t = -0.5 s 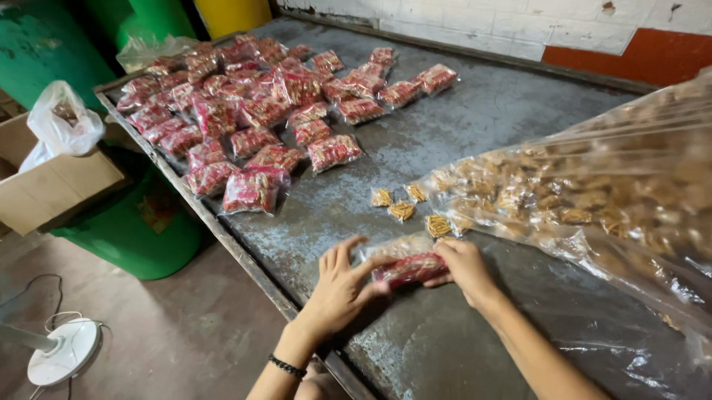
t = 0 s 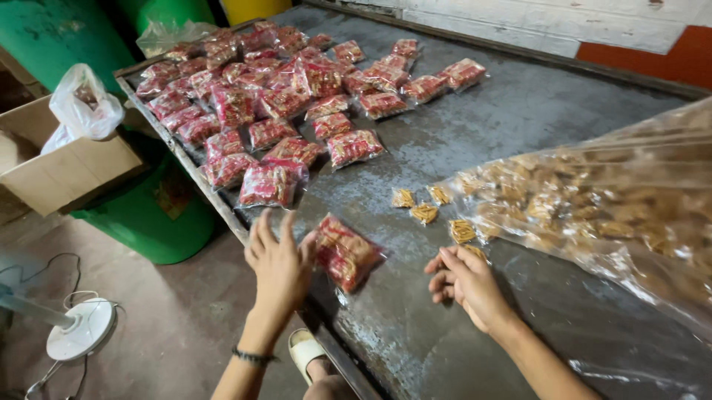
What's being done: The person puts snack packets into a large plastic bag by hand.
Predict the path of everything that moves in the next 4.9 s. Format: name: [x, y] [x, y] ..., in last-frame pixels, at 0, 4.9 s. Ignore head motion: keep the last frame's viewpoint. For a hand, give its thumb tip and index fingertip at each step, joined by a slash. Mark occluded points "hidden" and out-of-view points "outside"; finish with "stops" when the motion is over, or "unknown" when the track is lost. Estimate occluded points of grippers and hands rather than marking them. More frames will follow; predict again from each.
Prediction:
filled red-printed snack bag: [347, 253] [261, 138]
left hand: [314, 241]/[295, 220] outside/[509, 340]

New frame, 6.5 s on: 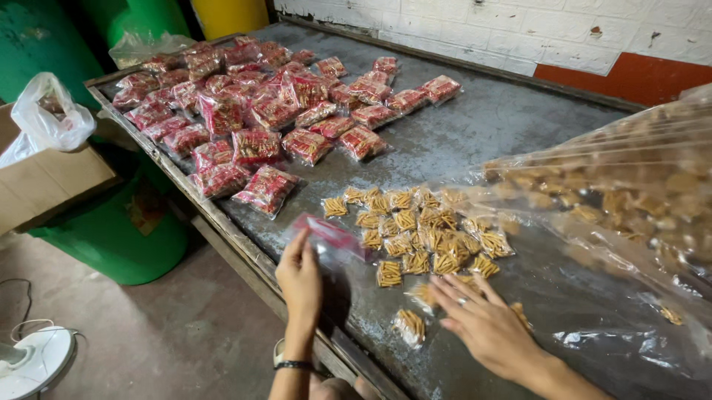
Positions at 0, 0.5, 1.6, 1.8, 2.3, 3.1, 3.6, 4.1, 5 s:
clear bag with red print: [328, 242] [325, 241] [327, 244] [324, 243] [327, 243] [328, 245] [357, 248] [368, 287] [459, 286]
bunch of small snack packets: [414, 317] [429, 307] [421, 320] [420, 326] [485, 323] [474, 329] [451, 313] [444, 291] [461, 302]
left hand: [311, 253]/[310, 234] [303, 253]/[308, 237] [301, 254]/[308, 239] [302, 253]/[309, 238] [303, 252]/[309, 238] [305, 255]/[311, 241] [377, 293]/[397, 284] [440, 322]/[430, 270] outside/[581, 397]
right hand: [445, 324]/[430, 290] [428, 317]/[427, 299] [429, 342]/[411, 320] [429, 347]/[420, 331] [500, 335]/[487, 339] [490, 348]/[466, 319] [457, 340]/[436, 313] [442, 313]/[436, 283] [454, 333]/[451, 281]

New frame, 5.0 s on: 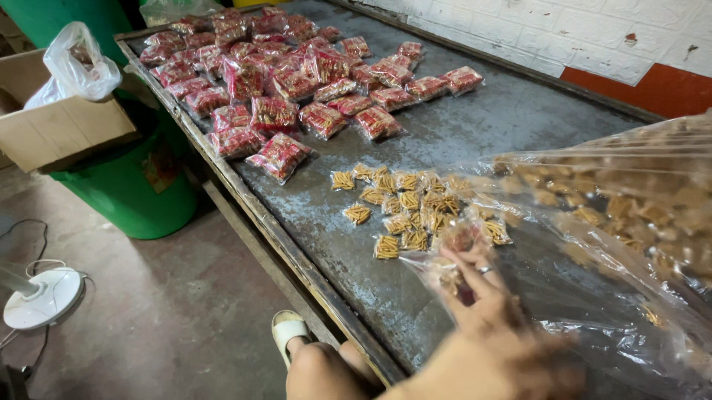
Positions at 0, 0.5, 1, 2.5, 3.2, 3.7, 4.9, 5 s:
clear bag with red print: [454, 261] [451, 261] [459, 273] [485, 265] [332, 208] [326, 207] stops
bunch of small snack packets: [454, 278] [441, 287] [444, 291] [470, 278] [335, 242] [328, 242] stops
bunch of small snack packets: [507, 311] [507, 311] [507, 311] [507, 311] [507, 311] [498, 261] [468, 275] [465, 275]
left hand: [536, 389]/[553, 369] [433, 266]/[438, 255] [443, 274]/[452, 272] [482, 246]/[484, 275] [334, 222]/[334, 210] [315, 216]/[334, 221] [323, 226]/[319, 211] [311, 220]/[333, 220]
right hand: [444, 306]/[447, 258] [439, 314]/[450, 269] [436, 311]/[447, 279] [464, 307]/[468, 279] [535, 320]/[528, 301] [499, 280]/[495, 273] [466, 287]/[471, 280] [459, 293]/[465, 286]

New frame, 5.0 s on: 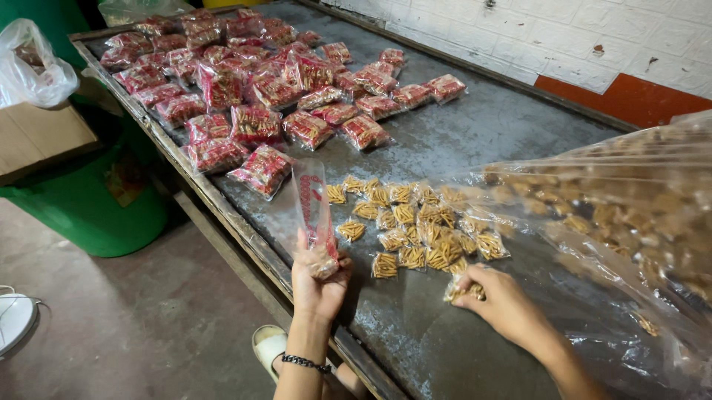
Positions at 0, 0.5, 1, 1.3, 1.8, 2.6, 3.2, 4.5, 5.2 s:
clear bag with red print: [314, 220] [317, 220] [319, 220] [356, 231] [401, 263] [446, 286] [456, 308] [324, 241] [317, 242]
bunch of small snack packets: [320, 262] [322, 263] [324, 261] [346, 263] [366, 274] hidden hidden hidden hidden
bunch of small snack packets: [464, 289] [494, 264] [462, 247] [440, 293] [483, 259] [456, 292] [456, 292] [324, 245] [318, 250]
left hand: [302, 237]/[326, 237] [303, 236]/[327, 239] [299, 229]/[325, 239] [334, 223]/[351, 229] [359, 238]/[382, 249] [413, 267]/[412, 291] [460, 309]/[459, 291] [296, 237]/[340, 235] [292, 241]/[330, 245]
right hand: [458, 308]/[463, 300] [491, 281]/[485, 267] [459, 268]/[455, 251] [442, 316]/[436, 299] [487, 295]/[484, 265] [462, 324]/[466, 275] [464, 323]/[475, 301] [508, 310]/[486, 276] [496, 288]/[495, 292]

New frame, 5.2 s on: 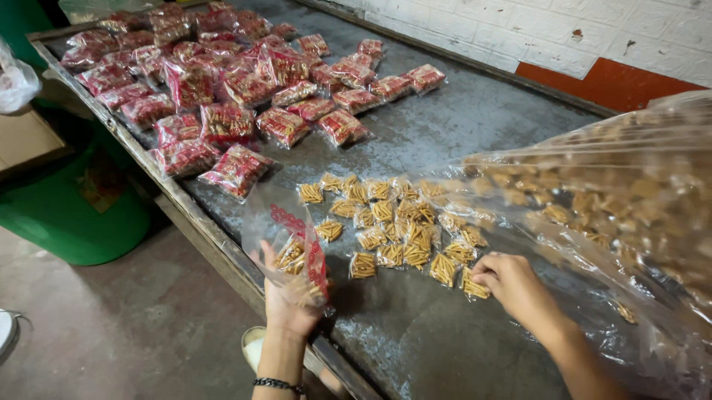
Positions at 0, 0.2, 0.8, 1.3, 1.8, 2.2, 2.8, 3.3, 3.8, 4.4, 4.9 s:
clear bag with red print: [291, 247] [290, 249] [296, 246] [296, 250] [301, 249] [302, 248] [377, 279] [377, 306] [380, 311] [323, 312] [332, 311]
bunch of small snack packets: [475, 283] [478, 277] [441, 272] [420, 286] [445, 270] [459, 253] [461, 247] [364, 322] [361, 329] [316, 323] [325, 323]
bunch of small snack packets: hidden hidden hidden hidden hidden hidden hidden hidden hidden [361, 266] [394, 291]
left hand: [265, 247]/[305, 249] [262, 248]/[304, 251] [262, 237]/[307, 245] [262, 238]/[308, 241] [268, 242]/[309, 246] [261, 231]/[308, 239] [312, 239]/[344, 254] [349, 257]/[369, 274] [356, 256]/[378, 282] [297, 247]/[340, 263] [301, 247]/[340, 265]
right hand: [476, 284]/[475, 288] [470, 293]/[476, 281] [448, 275]/[453, 274] [421, 288]/[426, 284] [442, 293]/[436, 278] [454, 278]/[455, 260] [464, 288]/[463, 240] [364, 359]/[367, 327] [437, 372]/[414, 326] [419, 284]/[406, 274] [391, 313]/[384, 273]

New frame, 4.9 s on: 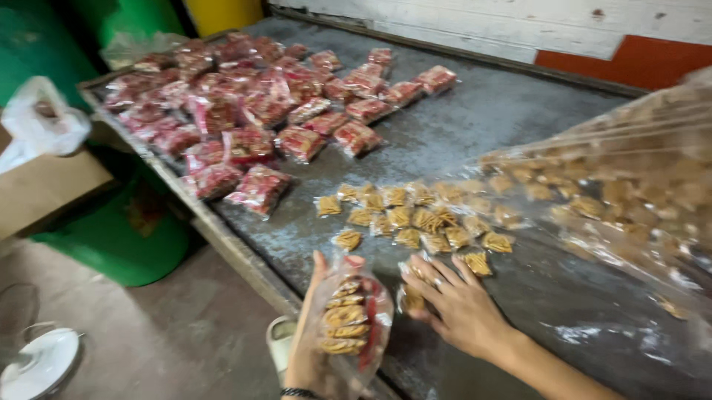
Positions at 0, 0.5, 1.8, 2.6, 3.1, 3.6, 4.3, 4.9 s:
clear bag with red print: [350, 319] [358, 322] [377, 325] [404, 320] [450, 320] [514, 389] [521, 340] [487, 336]
bunch of small snack packets: [345, 331] [350, 333] [361, 329] [381, 334] hidden hidden hidden hidden
bunch of small snack packets: [414, 296] [468, 300] [459, 338] [435, 332] [432, 331] hidden hidden hidden
left hand: [317, 258]/[356, 273] [329, 259]/[367, 272] [341, 256]/[382, 273] [363, 264]/[389, 283] [418, 306]/[419, 287] [460, 387]/[424, 386] outside/[524, 312] [457, 305]/[466, 298]
right hand: [414, 318]/[404, 278] [462, 301]/[446, 285] [478, 351]/[452, 332] [433, 351]/[473, 363] [473, 321]/[449, 302] [523, 357]/[489, 315] [563, 266]/[539, 274] [522, 285]/[504, 282]

